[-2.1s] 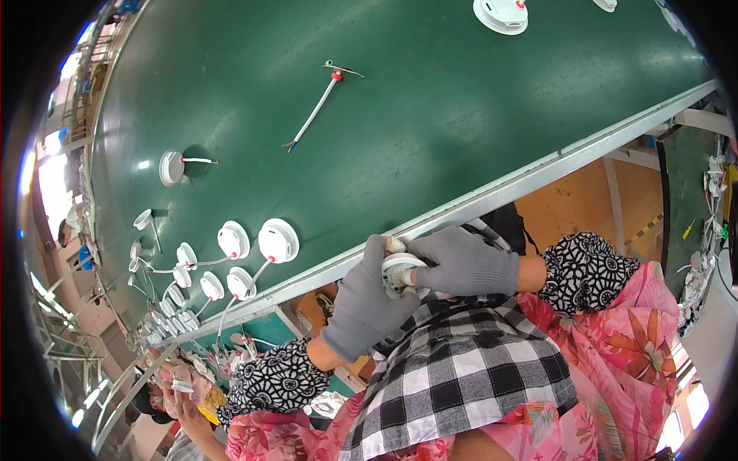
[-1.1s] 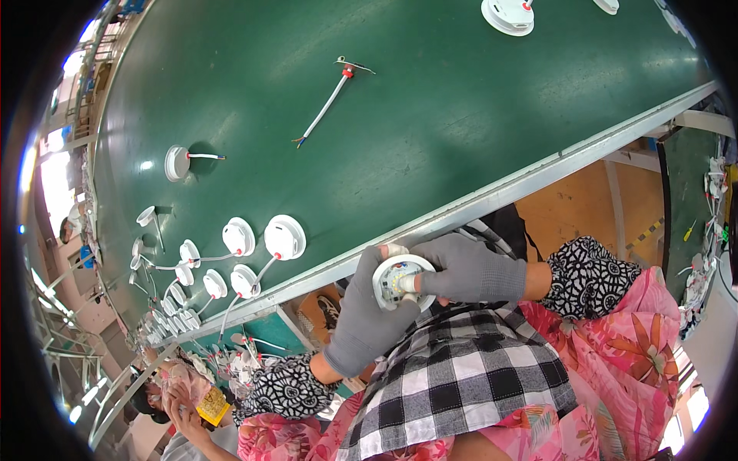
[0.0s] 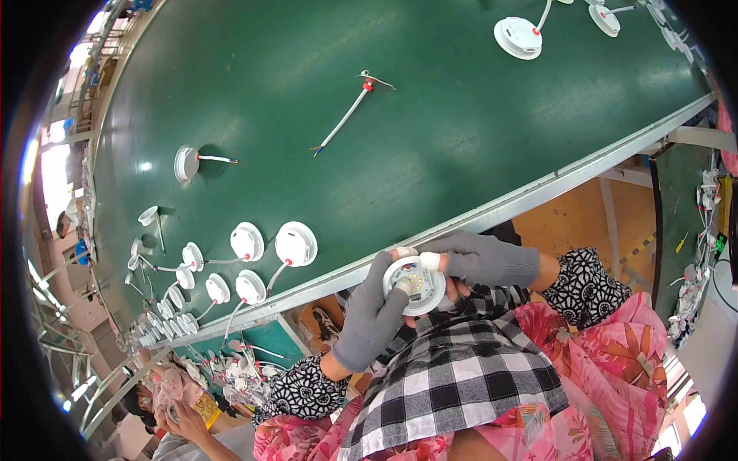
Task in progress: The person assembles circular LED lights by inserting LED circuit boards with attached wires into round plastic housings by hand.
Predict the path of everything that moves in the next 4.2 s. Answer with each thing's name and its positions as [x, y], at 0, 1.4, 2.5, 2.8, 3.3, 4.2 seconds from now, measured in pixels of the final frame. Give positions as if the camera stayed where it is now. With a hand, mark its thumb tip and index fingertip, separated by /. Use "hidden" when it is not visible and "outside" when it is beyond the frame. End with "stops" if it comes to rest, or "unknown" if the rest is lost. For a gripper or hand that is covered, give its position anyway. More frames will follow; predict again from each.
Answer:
round white LED light with cable: [414, 285] [428, 281] [429, 276] [429, 276] [436, 276] [439, 272]
left hand: [401, 288]/[404, 256] [416, 278]/[414, 251] [445, 306]/[433, 246] [444, 303]/[428, 245] [445, 297]/[430, 253] [451, 289]/[421, 235]
right hand: [429, 264]/[415, 268] [460, 268]/[437, 259] [452, 274]/[450, 252] [451, 272]/[450, 254] [458, 271]/[456, 251] [453, 265]/[444, 248]

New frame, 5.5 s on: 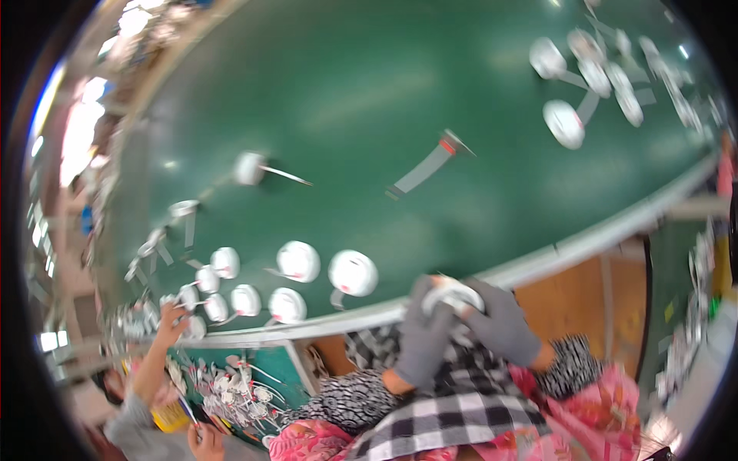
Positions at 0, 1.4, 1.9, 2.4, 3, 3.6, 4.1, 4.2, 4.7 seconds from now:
round white LED light with cable: [452, 298] [535, 81] stops
round white plastic housing: hidden [182, 205] [284, 196] [417, 194] stops
LED circuit board with wire: hidden hidden hidden hidden hidden [240, 353] [519, 207] [528, 240] [502, 289]
LED circuit board with wire: hidden hidden hidden hidden hidden [257, 351] [515, 187] [505, 192] [505, 192]
LED circuit board with wire: hidden hidden hidden hidden hidden [269, 361] [552, 178] stops
LED circuit board with wire: hidden hidden hidden hidden hidden [238, 306] [252, 281] stops
left hand: [450, 301]/[453, 281] [199, 229]/[181, 206] [421, 224]/[412, 177] [267, 374]/[242, 366] [234, 367]/[227, 359] [246, 371]/[238, 359] [500, 223]/[498, 186] [505, 255]/[501, 207] [492, 312]/[490, 314]
right hand: [461, 305]/[459, 286] [547, 168]/[545, 160] [497, 231]/[494, 219] [530, 230]/[525, 225] [494, 258]/[493, 255] [488, 269]/[489, 261] [583, 228]/[586, 213] [565, 238]/[566, 214] [513, 290]/[494, 294]

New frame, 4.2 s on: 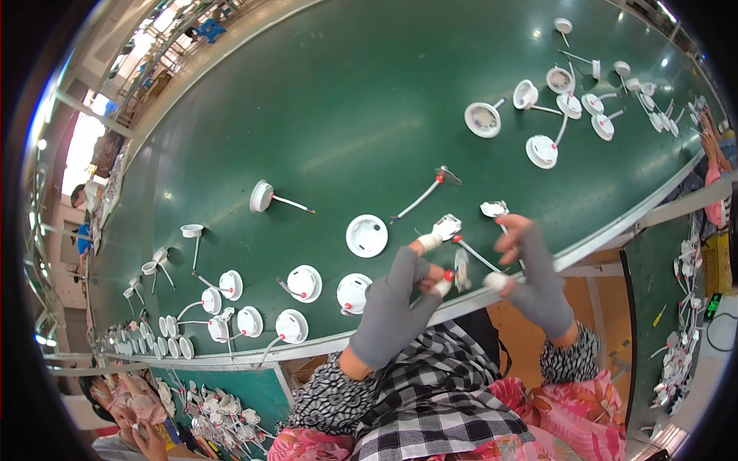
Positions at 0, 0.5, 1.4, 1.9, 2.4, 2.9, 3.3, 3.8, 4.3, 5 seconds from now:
round white plastic housing: [367, 235] [367, 235] [367, 235] [367, 235] [371, 234] [371, 264] [384, 295] [393, 326] [397, 329] [394, 336]
LED circuit board with wire: [461, 269] [442, 316] [495, 331] [527, 303] [509, 295] [511, 298] [497, 314] [460, 334] [428, 327] [395, 337]
round white LED light with cable: [355, 293] [355, 293] [355, 293] [355, 293] [312, 234] stops
left hand: [440, 284]/[431, 240] [433, 338]/[434, 341] [396, 355]/[397, 344] [391, 334]/[395, 324] [377, 244]/[353, 217] [394, 282]/[338, 247] [390, 311]/[378, 265] [392, 342]/[394, 294] [410, 344]/[394, 296] [410, 358]/[390, 307]
right hand: [497, 263]/[501, 240] [449, 317]/[435, 321] [473, 333]/[482, 335] [507, 303]/[514, 304] [496, 298]/[501, 294] [504, 293]/[505, 290] [483, 333]/[485, 323] [446, 355]/[445, 335] [431, 331]/[434, 321] [411, 349]/[406, 328]

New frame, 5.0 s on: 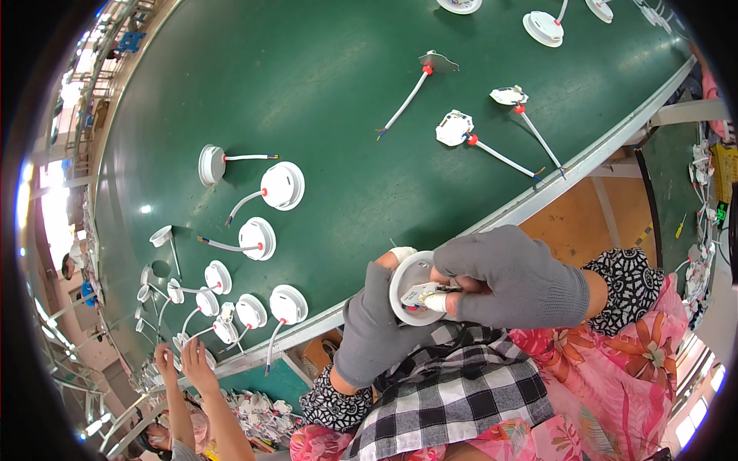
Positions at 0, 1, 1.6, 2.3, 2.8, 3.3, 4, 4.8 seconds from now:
round white plastic housing: [420, 288] [404, 297] [406, 294] [398, 303] [398, 310] [415, 303] [446, 372] [409, 336]
LED circuit board with wire: [424, 297] [409, 310] [402, 294] [397, 304] [398, 311] [428, 299] [420, 316] [411, 333]
left hand: [447, 312]/[405, 254] [429, 320]/[374, 255] [390, 328]/[381, 284] [408, 333]/[392, 287] [400, 328]/[388, 295] [397, 342]/[396, 327] [431, 394]/[432, 382] [379, 345]/[380, 319]
right hand: [451, 308]/[436, 280] [416, 343]/[398, 250] [412, 336]/[415, 243] [396, 360]/[396, 253] [397, 360]/[398, 256] [433, 355]/[424, 244] [445, 402]/[430, 362] [426, 324]/[414, 318]

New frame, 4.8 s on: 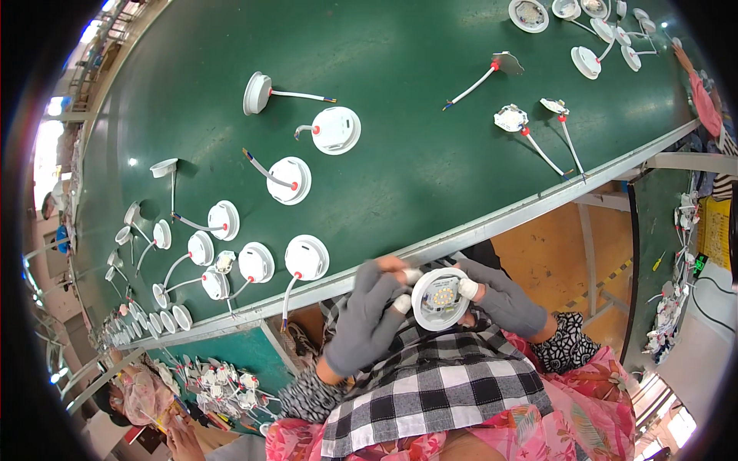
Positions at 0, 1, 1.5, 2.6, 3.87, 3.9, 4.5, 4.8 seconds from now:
round white plastic housing: [441, 298] [439, 287] [435, 292] [419, 301] [414, 301] [413, 297] [416, 303] [407, 298]
LED circuit board with wire: [443, 296] [439, 287] [435, 290] [419, 298] [414, 298] [414, 295] [414, 301] [405, 298]
left hand: [408, 306]/[412, 280] [427, 298]/[423, 259] [430, 307]/[420, 256] [412, 299]/[418, 266] [408, 294]/[412, 267] [407, 295]/[412, 267] [409, 308]/[409, 273] [400, 300]/[401, 265]
right hand: [464, 285]/[443, 284] [459, 288]/[468, 273] [460, 292]/[454, 271] [437, 296]/[442, 283] [424, 292]/[414, 274] [425, 290]/[414, 273] [415, 291]/[402, 273] [429, 281]/[407, 274]

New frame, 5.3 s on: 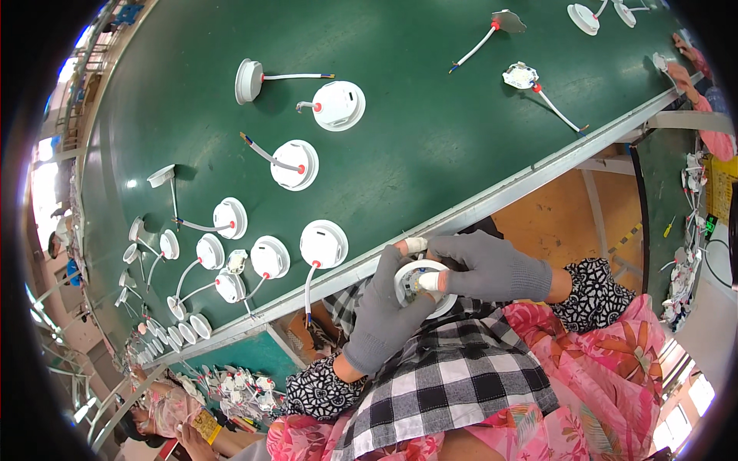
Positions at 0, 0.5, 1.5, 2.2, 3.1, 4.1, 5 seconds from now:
round white plastic housing: [424, 288] [430, 279] [381, 13] outside stops
LED circuit board with wire: [423, 286] [428, 276] [381, 13] outside stops
round white plastic housing: hidden hidden hidden hidden [225, 325] [426, 374] [657, 56]
left hand: [432, 291]/[416, 246] [433, 287]/[419, 243] outside [86, 244]/[73, 220] [245, 314]/[212, 312] [411, 349]/[368, 345] [627, 194]/[630, 160]
right hand: [432, 279]/[428, 265] [438, 256]/[428, 259] [558, 109]/[571, 95] [575, 112]/[578, 108] [190, 325]/[169, 319] [366, 113]/outside [576, 31]/[571, 21]

